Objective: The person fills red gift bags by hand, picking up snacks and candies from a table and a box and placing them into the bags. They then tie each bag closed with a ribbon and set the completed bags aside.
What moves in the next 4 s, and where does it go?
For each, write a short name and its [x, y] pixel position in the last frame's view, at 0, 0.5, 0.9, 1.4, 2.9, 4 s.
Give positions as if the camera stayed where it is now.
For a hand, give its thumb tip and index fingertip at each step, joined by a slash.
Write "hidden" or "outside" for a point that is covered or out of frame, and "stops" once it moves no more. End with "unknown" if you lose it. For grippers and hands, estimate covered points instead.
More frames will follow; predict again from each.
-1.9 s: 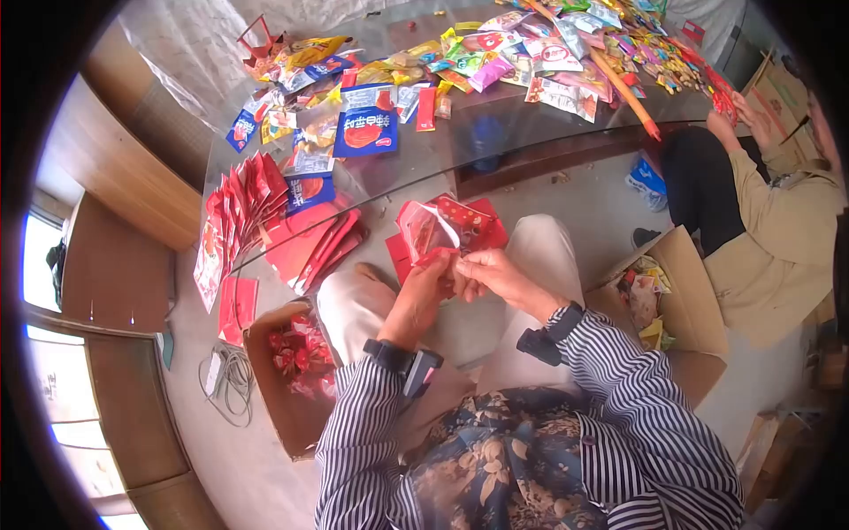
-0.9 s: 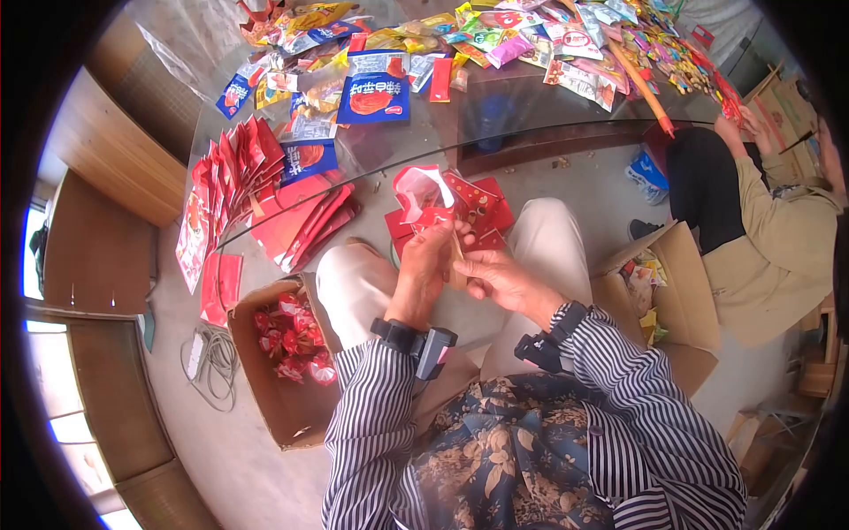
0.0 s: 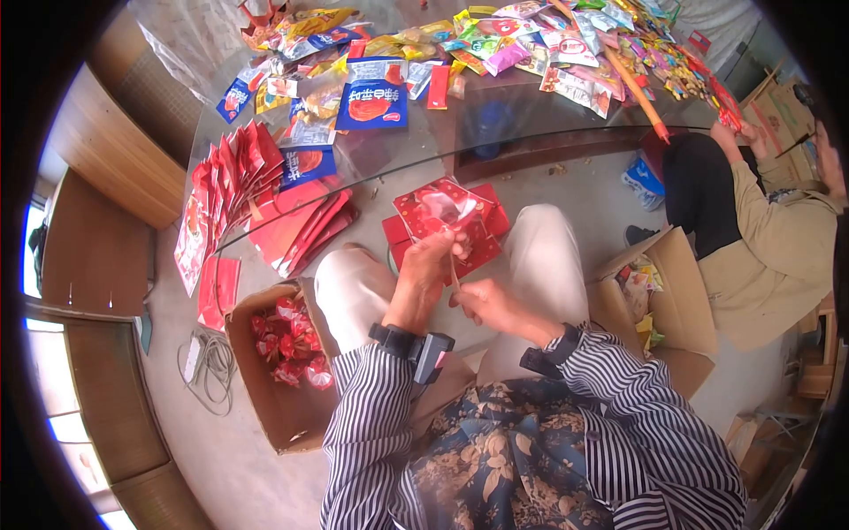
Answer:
red gift bag with gold ribbon: [444, 223] [445, 226] [440, 226] [439, 228] [449, 200] [445, 202]
left hand: [449, 233]/[461, 236] [444, 230]/[454, 238] [445, 233]/[451, 243] [432, 231]/[444, 232] [435, 206]/[439, 205] [438, 215]/[440, 208]
right hand: [457, 296]/[458, 308] [473, 280]/[469, 270] [450, 254]/[440, 262] [443, 268]/[443, 270] [460, 204]/[452, 202] [445, 216]/[436, 205]

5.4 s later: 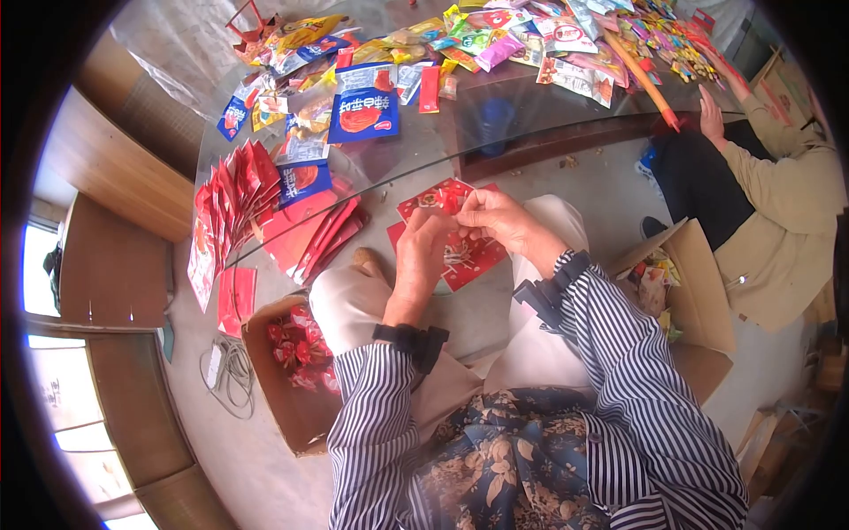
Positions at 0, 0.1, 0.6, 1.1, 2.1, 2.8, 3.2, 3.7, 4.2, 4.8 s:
left hand: [448, 231]/[451, 224] [450, 233]/[454, 224] [441, 227]/[444, 217] [435, 221]/[437, 213] [446, 225]/[444, 219] [443, 225]/[439, 215] [443, 226]/[438, 219] [437, 225]/[437, 222] [434, 227]/[432, 213] [419, 216]/[430, 217]
right hand: [459, 213]/[464, 214] [459, 215]/[466, 215] [453, 225]/[461, 220] [449, 223]/[449, 223] [459, 214]/[463, 213] [454, 222]/[459, 218] [453, 224]/[461, 218] [457, 215]/[452, 210] [457, 211]/[446, 214] [470, 199]/[459, 206]

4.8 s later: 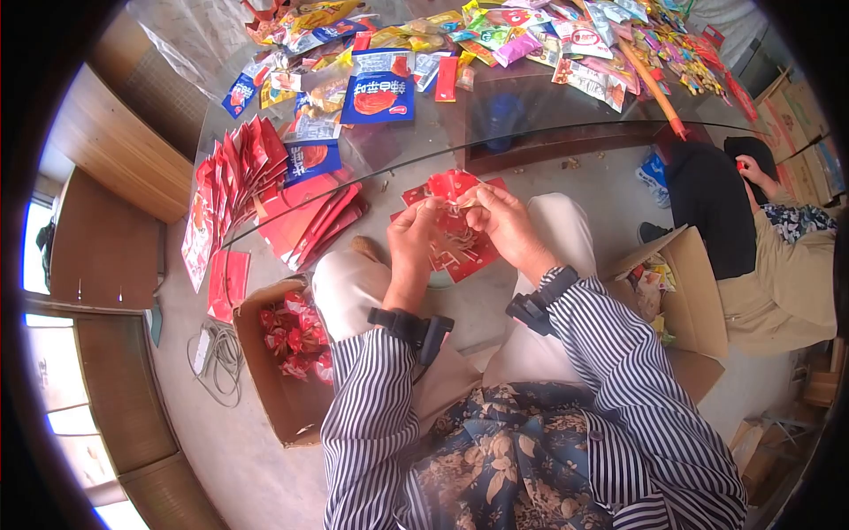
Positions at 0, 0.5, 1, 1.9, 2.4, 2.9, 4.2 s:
left hand: [430, 203]/[441, 205] [436, 207]/[438, 203] [440, 221]/[441, 221] [442, 224]/[442, 216] [447, 219]/[449, 210] stops
right hand: [483, 189]/[471, 195] [477, 196]/[461, 198] [469, 199]/[461, 192] [463, 202]/[461, 203] [463, 204]/[455, 201] [467, 207]/[455, 201] [471, 205]/[461, 206]

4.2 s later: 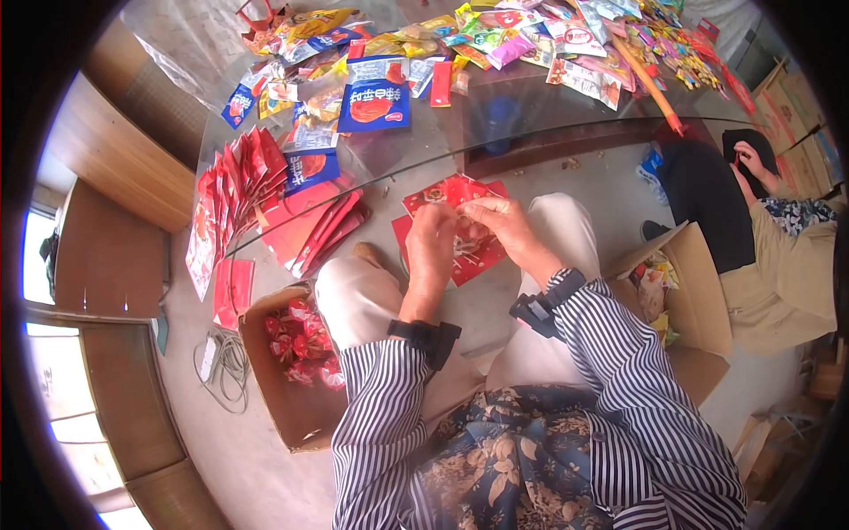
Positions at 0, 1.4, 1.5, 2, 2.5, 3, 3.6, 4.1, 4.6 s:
left hand: [451, 222]/[450, 220] [455, 219]/[455, 215] [453, 216]/[454, 215] [434, 205]/[436, 208] [429, 207]/[432, 212] [433, 208]/[434, 212] [431, 211]/[432, 214] [442, 212]/[443, 217] [441, 218]/[441, 221]
right hand: [469, 209]/[459, 211] [466, 210]/[471, 209] [466, 212]/[470, 211] [474, 223]/[481, 221] [495, 219]/[494, 220] [477, 228]/[480, 234] [490, 223]/[492, 231] stops

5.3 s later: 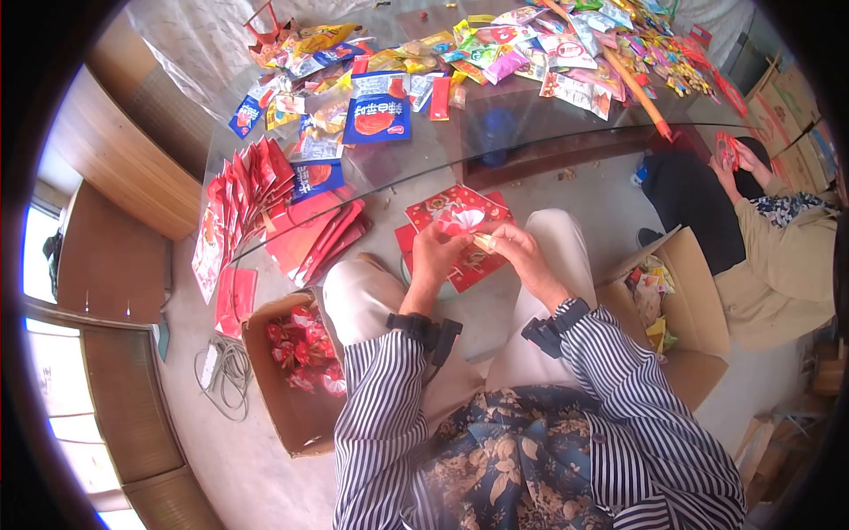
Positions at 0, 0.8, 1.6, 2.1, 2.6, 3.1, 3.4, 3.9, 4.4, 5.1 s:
red gift bag with gold ribbon: [462, 233] [252, 344] [339, 389] [343, 382] [337, 375] [337, 375] hidden hidden hidden hidden
red gift bag with cartoon print: [451, 208] [451, 208] [451, 208] [451, 208] [451, 208] [451, 208] [451, 208] [457, 224] [453, 220] [453, 231]
left hand: [467, 236]/[460, 230] [241, 358]/[227, 351] [357, 396]/[344, 385] [361, 388]/[353, 389] [372, 386]/[372, 377] [319, 361]/[323, 361] [296, 270]/[302, 263] [423, 231]/[422, 226] [422, 238]/[421, 231] [433, 250]/[431, 242]
right hand: [493, 236]/[489, 244] [490, 229]/[483, 239] [479, 244]/[477, 256] [477, 251]/[476, 262] [475, 261]/[478, 270] [472, 265]/[472, 274] [479, 260]/[482, 269] [483, 257]/[484, 246] [477, 241]/[480, 238] [476, 225]/[477, 234]

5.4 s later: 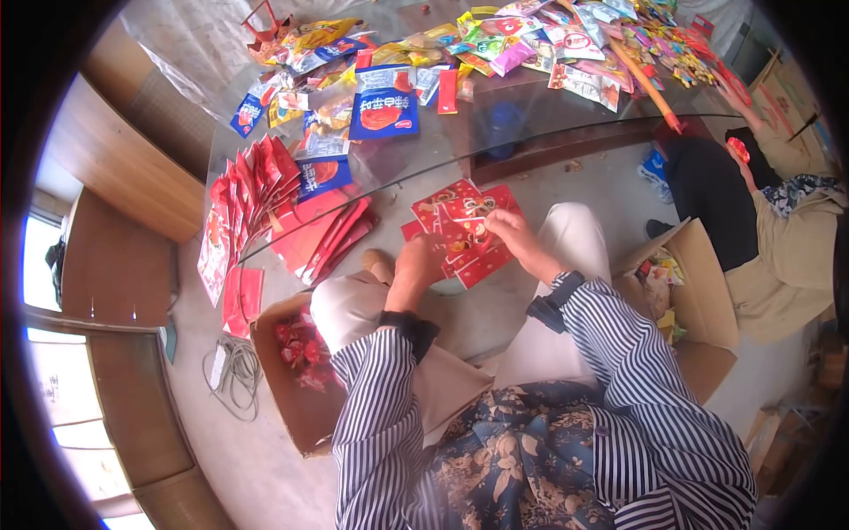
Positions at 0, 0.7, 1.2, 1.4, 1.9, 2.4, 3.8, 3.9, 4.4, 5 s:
red gift bag with cartoon print: [462, 228] [467, 206] [467, 266] [463, 267] [474, 252] [477, 240] [459, 278] [459, 274] [456, 278] [456, 282]
left hand: [443, 250]/[444, 240] [455, 220]/[459, 222] [442, 226]/[447, 232] [456, 246]/[451, 243] [446, 266]/[447, 255] [465, 288]/[469, 280] [441, 275]/[435, 263] [445, 275]/[442, 263] [441, 278]/[441, 267] [430, 279]/[424, 266]
right hand: [487, 221]/[484, 228] [519, 192]/[511, 198] [487, 281]/[489, 290] [483, 280]/[481, 290] [526, 226]/[510, 245] [512, 223]/[494, 229] [484, 312]/[485, 305] [472, 307]/[469, 297] [465, 300]/[463, 295] [480, 270]/[490, 257]

